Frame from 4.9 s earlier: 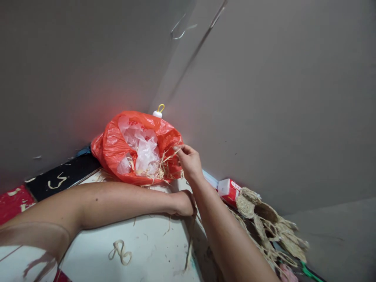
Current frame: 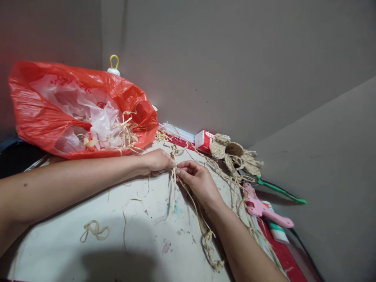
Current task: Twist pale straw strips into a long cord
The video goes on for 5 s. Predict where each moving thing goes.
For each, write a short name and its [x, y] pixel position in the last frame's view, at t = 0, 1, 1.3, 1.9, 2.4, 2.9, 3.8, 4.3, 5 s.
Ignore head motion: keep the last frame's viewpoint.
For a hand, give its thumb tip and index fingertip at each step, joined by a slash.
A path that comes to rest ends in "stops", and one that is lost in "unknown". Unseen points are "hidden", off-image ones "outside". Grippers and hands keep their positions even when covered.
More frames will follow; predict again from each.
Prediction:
left hand: [176, 167]/[171, 169] [174, 166]/[170, 172] [174, 168]/[170, 171] [177, 170]/[172, 168] [177, 169]/[171, 169] [180, 165]/[173, 169] [180, 165]/[177, 173] [181, 163]/[179, 174] [176, 176]/[176, 183]
right hand: [175, 169]/[177, 169] [178, 171]/[181, 181] [180, 172]/[184, 182] [175, 171]/[171, 177] [166, 180]/[167, 182] [179, 163]/[177, 167] [174, 168]/[176, 175] [176, 166]/[182, 176] [176, 168]/[186, 177]

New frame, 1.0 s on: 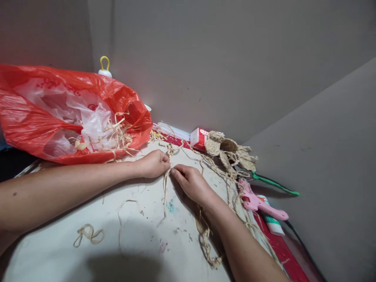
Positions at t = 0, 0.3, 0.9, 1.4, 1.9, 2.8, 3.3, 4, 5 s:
left hand: [169, 166]/[165, 172] [169, 168]/[165, 171] [172, 169]/[166, 167] [172, 168]/[166, 169] [175, 164]/[167, 169] [174, 164]/[171, 172] [175, 162]/[174, 173] [170, 175]/[171, 182] [173, 167]/[169, 171]
right hand: [173, 170]/[176, 181] [175, 172]/[179, 181] [170, 170]/[166, 177] [161, 179]/[162, 182] [173, 163]/[172, 167] [169, 168]/[171, 175] [170, 165]/[176, 175] [170, 167]/[180, 176] [173, 168]/[177, 174]

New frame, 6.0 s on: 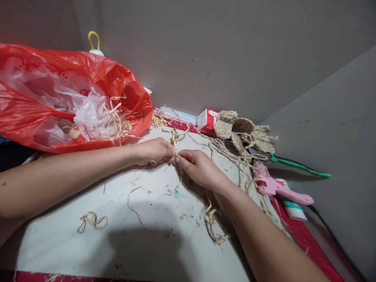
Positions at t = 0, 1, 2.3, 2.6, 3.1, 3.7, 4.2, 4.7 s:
left hand: [178, 157]/[173, 161] [180, 153]/[177, 158] [173, 158]/[174, 166] [172, 166]/[174, 174] [168, 145]/[172, 148] [170, 156]/[170, 165] [176, 159]/[174, 165] [174, 159]/[168, 162]
right hand: [175, 159]/[179, 168] [168, 171]/[166, 177] [175, 155]/[178, 163] [173, 156]/[186, 167] [174, 155]/[179, 160] [172, 158]/[175, 167] [174, 161]/[174, 169] [174, 164]/[177, 175]

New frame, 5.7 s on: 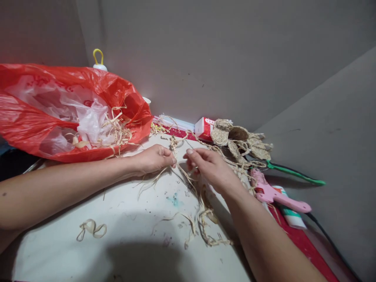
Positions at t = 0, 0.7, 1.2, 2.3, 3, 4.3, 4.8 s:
twisted pale straw cord: [175, 161] [177, 161] [181, 160] [203, 193] [181, 155] [176, 155] [174, 155]
left hand: [180, 161]/[175, 168] [181, 165]/[171, 170] [179, 140]/[182, 139] [217, 171]/[231, 162] [179, 146]/[174, 149] [173, 157]/[171, 160] [173, 158]/[168, 161]
right hand: [184, 150]/[188, 163] [175, 161]/[184, 169] [180, 158]/[192, 164] [180, 156]/[192, 164] [180, 154]/[190, 162] [177, 155]/[181, 164] [175, 155]/[183, 166]

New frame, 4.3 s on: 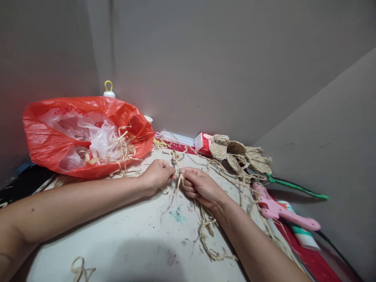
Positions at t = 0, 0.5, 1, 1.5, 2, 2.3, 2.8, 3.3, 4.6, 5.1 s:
left hand: [175, 172]/[174, 175] [175, 173]/[171, 176] [177, 176]/[173, 177] [177, 176]/[173, 175] [172, 179]/[170, 179] [172, 178]/[173, 181] [174, 180]/[178, 176] [179, 188]/[181, 170] [173, 180]/[178, 177] [174, 178]/[174, 182]
right hand: [179, 170]/[183, 179] [177, 171]/[185, 181] [175, 172]/[187, 182] [175, 173]/[186, 183] [172, 177]/[180, 186] [173, 176]/[182, 186] [175, 174]/[181, 182] [177, 172]/[180, 178] [175, 176]/[173, 172] [175, 178]/[173, 171]

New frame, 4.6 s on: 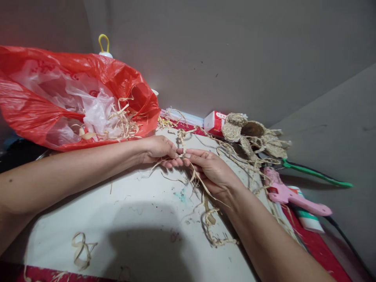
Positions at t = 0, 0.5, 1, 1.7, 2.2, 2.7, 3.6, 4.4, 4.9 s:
left hand: [178, 160]/[184, 158] [180, 158]/[179, 162] [187, 158]/[185, 166] [183, 161]/[182, 167] [183, 162]/[179, 166] [179, 162]/[176, 164] [184, 160]/[181, 166] [188, 161]/[184, 167] [180, 164]/[180, 171]
right hand: [181, 156]/[179, 151] [181, 158]/[179, 151] [180, 159]/[180, 153] [182, 161]/[179, 153] [184, 164]/[187, 169] [176, 167]/[178, 180] [157, 231]/[172, 247] [181, 156]/[189, 168] [181, 161]/[187, 169]

